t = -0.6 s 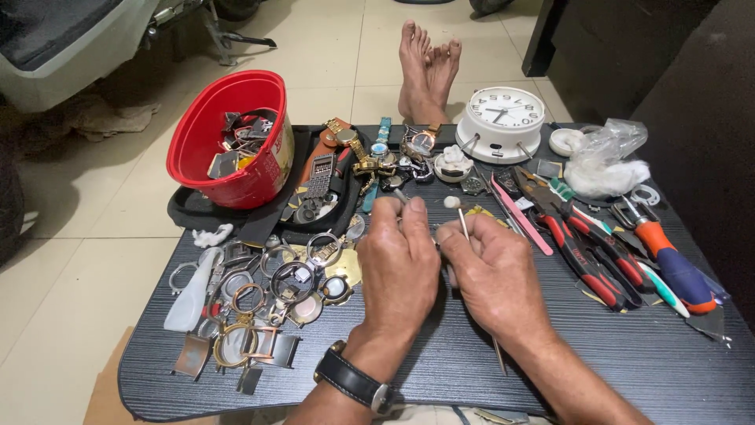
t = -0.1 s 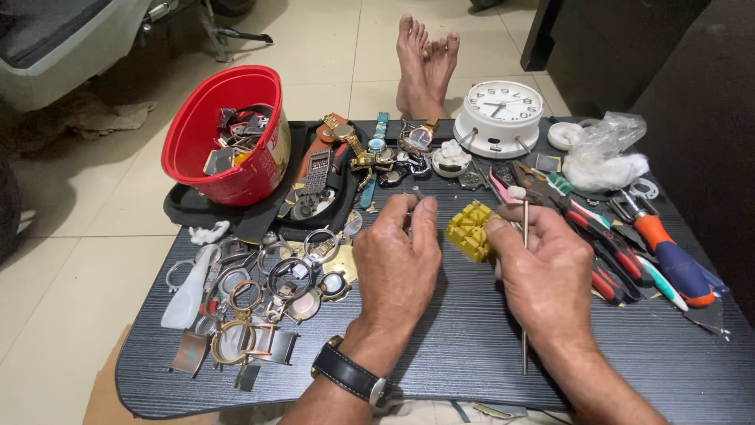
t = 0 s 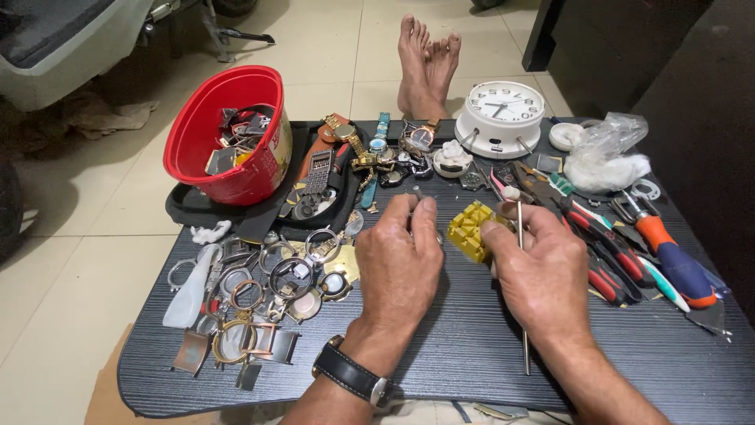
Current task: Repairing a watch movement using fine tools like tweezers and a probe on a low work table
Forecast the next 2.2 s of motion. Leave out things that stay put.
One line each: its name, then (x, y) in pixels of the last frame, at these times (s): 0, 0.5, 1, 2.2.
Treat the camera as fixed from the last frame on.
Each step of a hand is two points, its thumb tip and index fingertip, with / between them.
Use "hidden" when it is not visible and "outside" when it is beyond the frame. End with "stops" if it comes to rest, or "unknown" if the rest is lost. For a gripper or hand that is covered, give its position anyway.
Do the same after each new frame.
yellow watch band holder block: (471, 230) (471, 230) (476, 232) (475, 246)
left hand: (424, 199)/(431, 209) (428, 206)/(424, 197) (440, 219)/(423, 211) (473, 190)/(468, 190)
right hand: (489, 230)/(497, 215) (486, 232)/(495, 219) (472, 264)/(512, 229) (505, 239)/(503, 225)

